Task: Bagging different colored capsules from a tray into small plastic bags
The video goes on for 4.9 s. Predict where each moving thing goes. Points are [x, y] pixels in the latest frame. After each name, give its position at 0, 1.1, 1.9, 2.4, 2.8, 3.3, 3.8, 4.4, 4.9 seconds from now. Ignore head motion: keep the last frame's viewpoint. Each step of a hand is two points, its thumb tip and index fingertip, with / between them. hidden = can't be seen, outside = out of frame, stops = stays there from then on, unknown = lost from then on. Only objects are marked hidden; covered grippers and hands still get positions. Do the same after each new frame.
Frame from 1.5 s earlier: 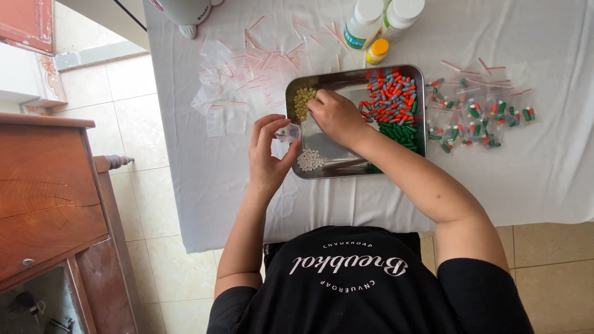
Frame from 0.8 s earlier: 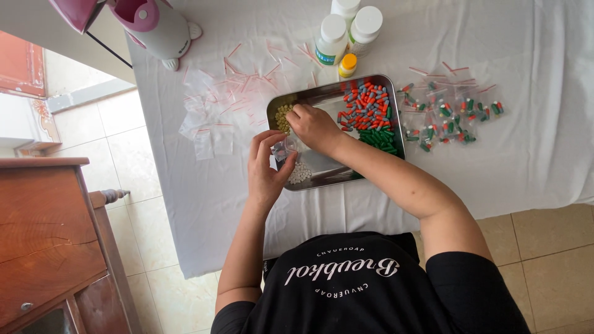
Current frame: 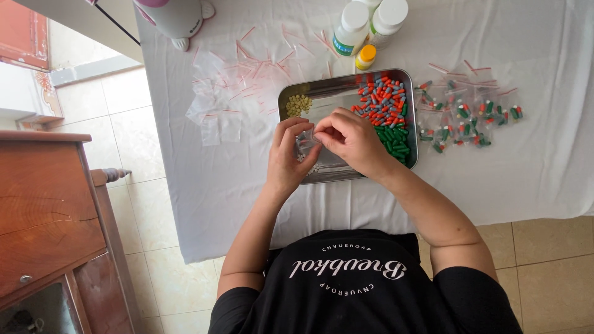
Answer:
small clear zip bag: [305, 142] [284, 140] [305, 146] [327, 146] [334, 153] [344, 158] [344, 157] [455, 123] [466, 107]
left hand: [318, 144]/[311, 125] [295, 145]/[285, 129] [315, 149]/[308, 132] [329, 155]/[321, 127] [331, 140]/[329, 138] [342, 147]/[341, 145] [340, 147]/[337, 146] [256, 130]/[242, 113] [251, 129]/[249, 133]
right hand: [317, 133]/[316, 130] [299, 154]/[304, 151] [316, 144]/[321, 135] [332, 138]/[332, 137] [339, 142]/[338, 143] [342, 146]/[344, 151] [345, 144]/[346, 145] [476, 108]/[473, 101] [477, 101]/[488, 86]

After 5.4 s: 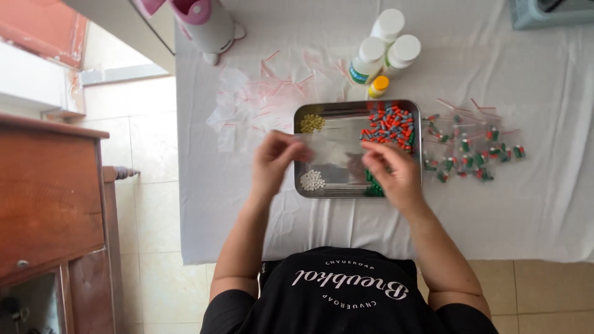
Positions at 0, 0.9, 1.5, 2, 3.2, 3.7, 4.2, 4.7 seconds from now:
small clear zip bag: [317, 147] [334, 148] [344, 132] [331, 138] [340, 171] [340, 178] [330, 171] [333, 172]
left hand: [301, 145]/[296, 143] [331, 150]/[320, 131] [342, 147]/[342, 144] [339, 150]/[341, 148] [346, 173]/[352, 157] [341, 184]/[344, 173] [337, 175]/[337, 162] [341, 176]/[341, 159]
right hand: [363, 159]/[362, 146] [352, 156]/[351, 152] [346, 149]/[343, 135] [346, 150]/[341, 139] [344, 167]/[347, 166] [355, 174]/[357, 175] [372, 161]/[373, 156] [369, 156]/[373, 150]

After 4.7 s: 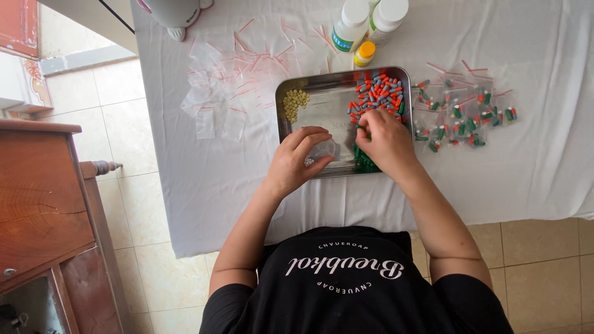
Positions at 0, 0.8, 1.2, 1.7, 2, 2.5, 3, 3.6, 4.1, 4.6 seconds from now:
small clear zip bag: [322, 151] [317, 145] [315, 143] [309, 142] [286, 135] [291, 137] [308, 144] [308, 145] [282, 136] [287, 131]
green capsule: [362, 129] [314, 144] [312, 144] [303, 142] [297, 140] [286, 135] hidden hidden hidden hidden
orange and grey capsule: hidden hidden hidden [314, 140] [292, 133] [298, 133] hidden hidden hidden hidden
left hand: [331, 154]/[330, 137] [326, 151]/[323, 132] [326, 150]/[319, 131] [317, 146]/[309, 128] [296, 138]/[285, 120] [301, 141]/[289, 122] [321, 146]/[314, 127] [321, 144]/[320, 126] [293, 142]/[285, 122] [296, 139]/[289, 118]
right hand: [360, 131]/[363, 123] [350, 107]/[357, 106] [346, 108]/[355, 103] [328, 124]/[329, 116] [315, 107]/[314, 100] [308, 101]/[312, 99] [323, 139]/[322, 137] [326, 149]/[312, 140] [307, 152]/[302, 149] [301, 151]/[308, 148]

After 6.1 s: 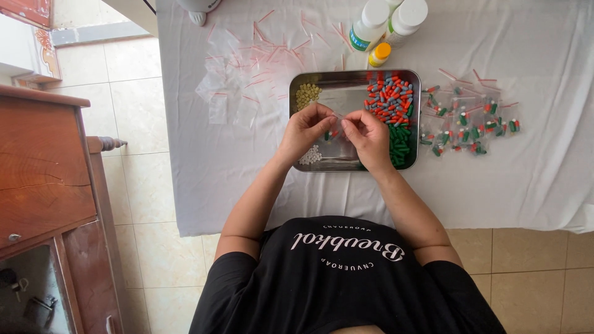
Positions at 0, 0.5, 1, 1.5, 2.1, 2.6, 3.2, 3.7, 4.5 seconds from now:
small clear zip bag: [334, 129] [335, 130] [338, 127] [358, 124] [447, 104] hidden hidden hidden hidden
small clear zip bag: [245, 112] [245, 112] [245, 112] [245, 112] [243, 108] [244, 109] [289, 128] [328, 129] [323, 118]
green capsule: [327, 135] [329, 136] [331, 133] [354, 131] hidden hidden hidden hidden hidden
orange and grey capsule: [334, 134] [336, 133] [338, 131] [363, 128] hidden hidden hidden hidden hidden
left hand: [337, 120]/[337, 116] [339, 120]/[337, 119] [343, 119]/[340, 118] [308, 95]/[306, 95] [242, 112]/[235, 110] [249, 111]/[242, 99] [290, 130]/[282, 118] [323, 127]/[319, 121] [331, 130]/[331, 128]
right hand: [344, 120]/[344, 122] [339, 121]/[340, 122] [343, 119]/[344, 121] [372, 115]/[373, 115] [455, 103]/[461, 93] [356, 128]/[352, 122] [328, 133]/[324, 124] [342, 122]/[340, 119] [334, 125]/[334, 123]

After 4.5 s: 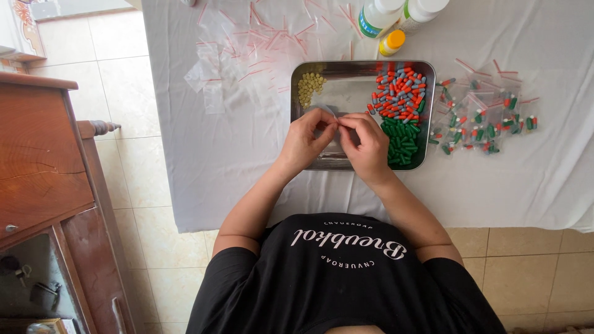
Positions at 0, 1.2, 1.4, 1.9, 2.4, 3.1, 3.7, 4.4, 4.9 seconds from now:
small clear zip bag: [327, 115] [344, 138] [341, 140] [329, 143] [332, 135] [341, 136] [340, 133] [318, 126] [301, 122]
left hand: [336, 126]/[335, 124] [344, 140]/[352, 119] [344, 141]/[350, 121] [341, 140]/[345, 128] [337, 136]/[339, 123] [346, 141]/[350, 125] [345, 141]/[350, 122] [326, 134]/[329, 114] [311, 126]/[311, 105]
right hand: [339, 123]/[339, 121] [344, 128]/[345, 125] [343, 127]/[345, 131] [340, 151]/[336, 139] [385, 130]/[384, 124] [368, 133]/[370, 125] [365, 121]/[373, 114] [353, 114]/[355, 111] [321, 98]/[324, 94]

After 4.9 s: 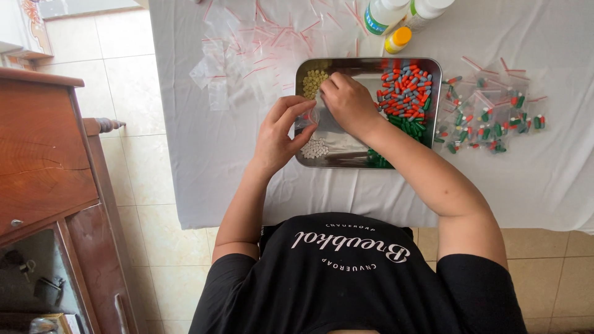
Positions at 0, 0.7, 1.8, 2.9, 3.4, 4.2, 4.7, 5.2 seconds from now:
small clear zip bag: [305, 119] [311, 122] [323, 123] [347, 133] [349, 135] [445, 117] [480, 104] hidden
small clear zip bag: [218, 94] [218, 94] [218, 94] [218, 94] [218, 94] [205, 104] [208, 99] [253, 110]
green capsule: hidden hidden hidden [343, 140] [349, 146] [439, 127] hidden hidden
orange and grey capsule: hidden [312, 119] [322, 121] hidden [343, 141] [440, 118] hidden hidden
left hand: [315, 123]/[315, 102] [323, 125]/[322, 105] [334, 128]/[333, 107] [349, 123]/[348, 118] [355, 125]/[352, 123] [210, 93]/[210, 94] [218, 100]/[203, 91] [255, 116]/[248, 115]
right hand: [325, 96]/[328, 93] [322, 111]/[322, 110] [336, 121]/[338, 114] [358, 123]/[358, 121] [356, 124]/[357, 127] [469, 107]/[470, 104] [498, 103]/[513, 86] [413, 115]/[416, 99]

